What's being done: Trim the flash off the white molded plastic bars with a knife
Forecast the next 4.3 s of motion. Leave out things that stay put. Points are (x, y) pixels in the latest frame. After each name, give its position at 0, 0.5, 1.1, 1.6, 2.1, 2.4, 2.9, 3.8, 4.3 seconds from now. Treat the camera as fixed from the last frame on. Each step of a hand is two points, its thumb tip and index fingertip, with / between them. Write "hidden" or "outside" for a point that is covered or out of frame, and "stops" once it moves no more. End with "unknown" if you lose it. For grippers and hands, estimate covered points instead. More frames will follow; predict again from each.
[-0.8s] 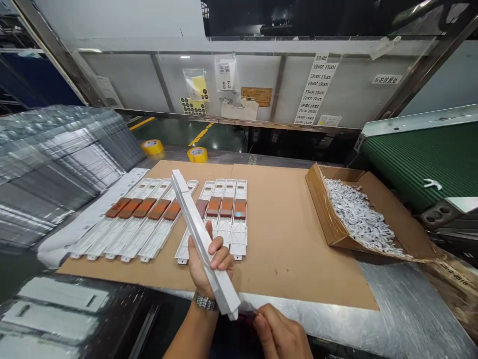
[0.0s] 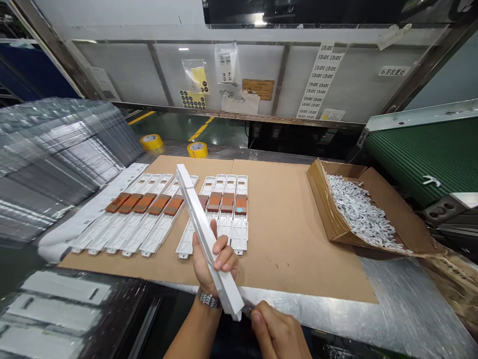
long white plastic bar: (208, 240) (210, 240) (213, 241) (217, 240) (215, 230) (204, 231) (203, 230) (227, 246) (210, 253)
small trimming knife: (251, 311) (253, 313) (254, 313) (256, 315) (282, 302) (284, 286) (280, 284) (301, 278) (341, 291)
left hand: (200, 233)/(214, 221) (203, 233)/(216, 221) (205, 232)/(218, 223) (207, 233)/(224, 224) (216, 234)/(225, 223) (229, 239)/(231, 234) (231, 239)/(229, 234) (232, 247)/(233, 239) unknown
right hand: (252, 313)/(257, 334) (255, 313)/(261, 336) (255, 316)/(262, 338) (256, 316)/(264, 342) (284, 312)/(269, 293) (286, 300)/(281, 279) (283, 297)/(279, 276) (301, 289)/(298, 269) (313, 284)/(308, 284)

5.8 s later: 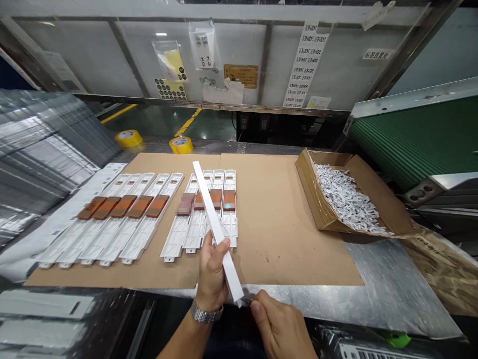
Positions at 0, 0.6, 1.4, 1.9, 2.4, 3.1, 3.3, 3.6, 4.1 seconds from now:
long white plastic bar: (217, 231) (218, 229) (207, 231) (183, 226) (177, 228) (181, 230) (180, 230) (182, 231) (189, 231)
small trimming knife: (251, 298) (251, 300) (259, 294) (265, 290) (260, 288) (269, 287) (264, 291) (264, 288) (276, 281)
left hand: (231, 236)/(226, 232) (234, 238)/(226, 232) (210, 230)/(205, 221) (220, 240)/(197, 231) (221, 245)/(197, 237) (220, 244)/(196, 237) (220, 244)/(196, 238) (221, 244)/(198, 237) (227, 244)/(201, 237)

